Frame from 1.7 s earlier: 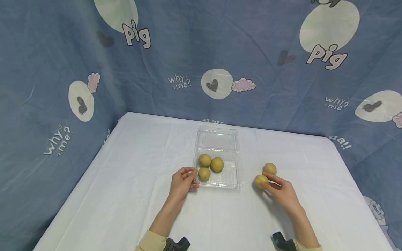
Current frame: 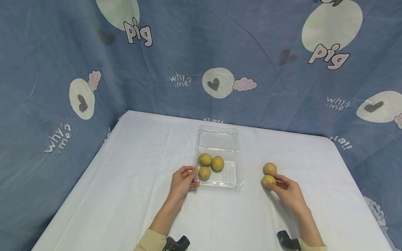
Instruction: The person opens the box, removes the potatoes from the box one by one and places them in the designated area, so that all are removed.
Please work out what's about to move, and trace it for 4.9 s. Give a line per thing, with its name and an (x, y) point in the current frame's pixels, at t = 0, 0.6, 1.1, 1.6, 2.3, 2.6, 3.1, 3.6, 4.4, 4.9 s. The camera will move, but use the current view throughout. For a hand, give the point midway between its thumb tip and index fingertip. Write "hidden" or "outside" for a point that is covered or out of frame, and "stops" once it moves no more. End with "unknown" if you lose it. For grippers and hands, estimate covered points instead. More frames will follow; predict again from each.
right hand: (263, 177) (264, 177) (267, 177) (270, 178) (268, 190) (263, 191) (255, 190) (248, 186) (237, 174) (224, 166)

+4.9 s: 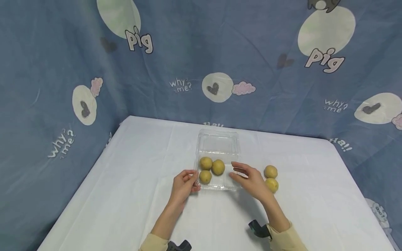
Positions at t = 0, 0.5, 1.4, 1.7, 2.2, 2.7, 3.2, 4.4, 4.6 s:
large yellow potato: (218, 167) (218, 167) (217, 170) (216, 171) (216, 171) (216, 171) (218, 171) (230, 174) (231, 174)
right hand: (224, 168) (217, 164) (213, 165) (210, 168) (209, 167) (209, 167) (211, 167) (223, 170) (224, 170)

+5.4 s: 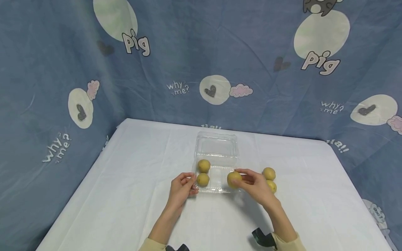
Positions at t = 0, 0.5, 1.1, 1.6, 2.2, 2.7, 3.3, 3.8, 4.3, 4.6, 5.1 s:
large yellow potato: (234, 179) (242, 180) (248, 185) (251, 188) (255, 194) (257, 198) (261, 200) (264, 200) (269, 201) (271, 201) (273, 200)
right hand: (227, 176) (235, 176) (241, 180) (244, 184) (248, 188) (250, 192) (254, 193) (258, 194) (264, 195) (266, 195) (268, 195)

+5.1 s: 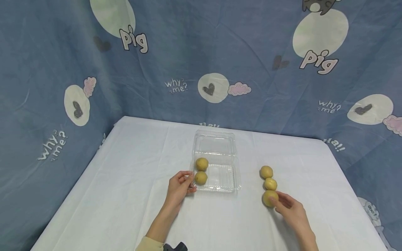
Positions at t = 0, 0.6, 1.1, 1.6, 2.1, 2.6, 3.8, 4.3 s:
right hand: (266, 193) (273, 197) (268, 207) (258, 205) (251, 200) (247, 194) (232, 183) (225, 180)

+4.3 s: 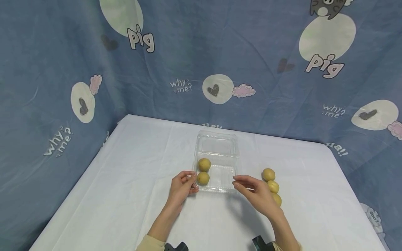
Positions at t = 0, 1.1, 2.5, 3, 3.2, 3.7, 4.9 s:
round yellow potato: (203, 178) (203, 178) (203, 181) (206, 180) (208, 177) (211, 175) (219, 179)
right hand: (227, 181) (206, 172) (197, 178) (199, 177) (201, 175) (204, 171) (214, 176)

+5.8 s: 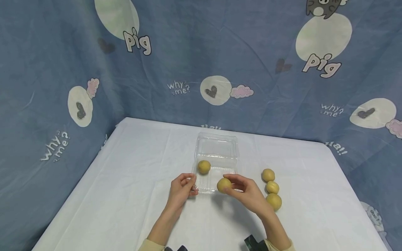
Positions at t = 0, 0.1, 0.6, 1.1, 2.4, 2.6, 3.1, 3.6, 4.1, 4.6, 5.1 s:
round yellow potato: (224, 185) (224, 186) (230, 190) (234, 194) (243, 198) (245, 199) (248, 202) (254, 205) (260, 207) (264, 207) (268, 210)
right hand: (217, 183) (218, 183) (224, 186) (228, 190) (237, 195) (239, 196) (242, 198) (248, 200) (254, 201) (258, 202) (262, 203)

